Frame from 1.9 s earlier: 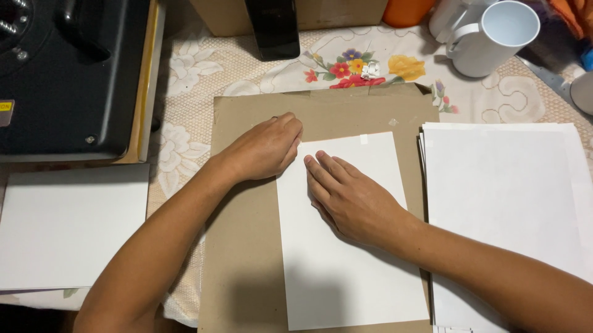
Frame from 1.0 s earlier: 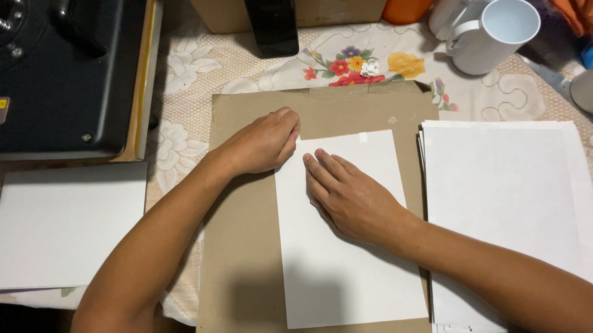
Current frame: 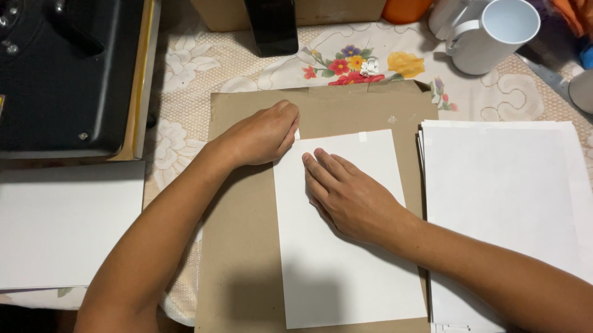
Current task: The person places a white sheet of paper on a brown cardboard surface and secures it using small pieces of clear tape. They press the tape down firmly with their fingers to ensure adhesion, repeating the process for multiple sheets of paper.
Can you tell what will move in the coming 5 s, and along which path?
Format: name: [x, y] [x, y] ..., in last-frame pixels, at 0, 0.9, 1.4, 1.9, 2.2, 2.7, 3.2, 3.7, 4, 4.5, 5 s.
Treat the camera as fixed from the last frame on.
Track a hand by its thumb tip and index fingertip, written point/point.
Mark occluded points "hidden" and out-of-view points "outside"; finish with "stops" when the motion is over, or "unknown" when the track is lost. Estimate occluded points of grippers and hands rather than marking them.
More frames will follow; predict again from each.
left hand: [294, 123]/[292, 130] [355, 137]/[350, 138] [353, 131]/[356, 138] [355, 135]/[356, 143] [363, 128]/[359, 136] [356, 133]/[348, 143] [359, 132]/[352, 144] [355, 131]/[348, 144] [355, 132]/[354, 145] [356, 130]/[353, 138] [353, 130]/[355, 146]
right hand: [312, 200]/[301, 172] [315, 200]/[308, 173] [315, 198]/[309, 174] [315, 201]/[311, 177] [315, 200]/[312, 178] [315, 200]/[311, 177] [316, 201]/[314, 181] [319, 203]/[315, 181] [320, 205]/[319, 186] [321, 203]/[316, 183] [325, 205]/[325, 191]

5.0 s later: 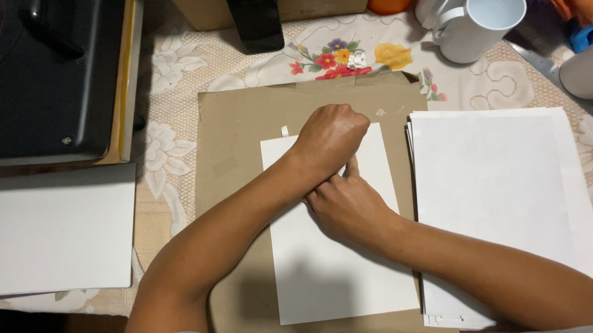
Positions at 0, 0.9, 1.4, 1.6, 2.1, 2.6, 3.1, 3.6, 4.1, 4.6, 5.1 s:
left hand: [342, 126]/[344, 142] [343, 128]/[342, 136] [346, 135]/[343, 132] [348, 130]/[344, 132] [348, 130]/[344, 131] [350, 134]/[345, 133] [351, 129]/[344, 129] [350, 125]/[346, 128] [353, 122]/[348, 124] [347, 130]/[343, 124] [352, 130]/[349, 128]
right hand: [316, 202]/[317, 188] [311, 200]/[308, 181] [304, 196]/[298, 170] stops

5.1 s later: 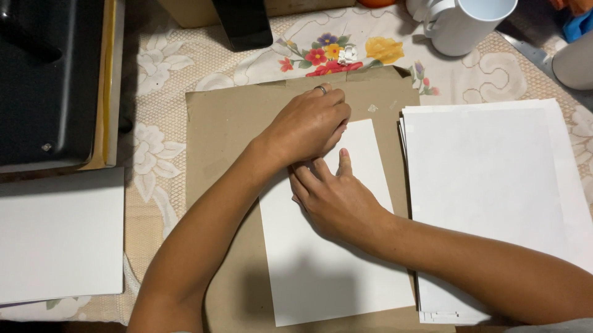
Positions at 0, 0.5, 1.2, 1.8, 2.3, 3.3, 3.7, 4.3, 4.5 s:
left hand: [343, 126]/[340, 124] [342, 133]/[338, 127] [340, 115]/[332, 124] [337, 115]/[333, 124] [335, 110]/[333, 119] [308, 113]/[307, 115] [249, 161]/[241, 146] [261, 191]/[249, 158] [262, 188]/[250, 157]
right hand: [296, 195]/[291, 169] [296, 196]/[291, 170] [297, 196]/[291, 170] [299, 196]/[289, 166] [298, 196]/[289, 166] [296, 195]/[289, 165] [332, 138]/[338, 106] [347, 153]/[357, 122] [351, 139]/[351, 106]

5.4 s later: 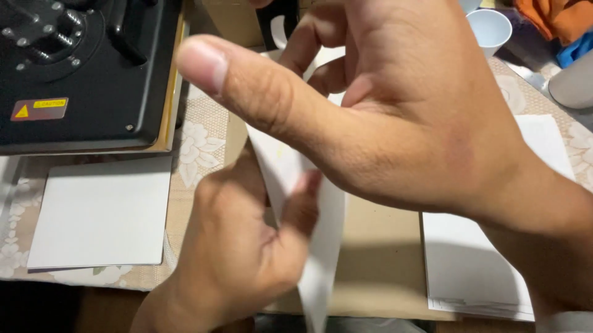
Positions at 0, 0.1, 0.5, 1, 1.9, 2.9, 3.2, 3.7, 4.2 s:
white sheet with transfer paper backing: [310, 185] [305, 175] [335, 197] [340, 206] stops
small piece of tape: [278, 31] [287, 52] [306, 98] [310, 120] [309, 129] [312, 132] stops
left hand: [314, 183]/[298, 158] [280, 170]/[279, 161] [296, 163]/[299, 135] [304, 160]/[283, 112] [312, 162]/[305, 133] [319, 163]/[305, 134] stops
right hand: [343, 107]/[342, 56] [350, 104]/[349, 53] [330, 102]/[328, 65] [325, 127]/[316, 108] [316, 122]/[316, 123] [320, 135]/[319, 135] [322, 138]/[320, 137] [323, 138]/[321, 139] [326, 139]/[323, 142]

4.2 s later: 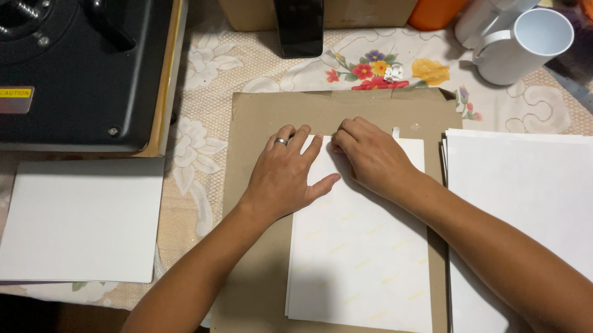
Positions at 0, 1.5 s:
right hand: [344, 147]/[340, 151] [362, 154]/[343, 155]

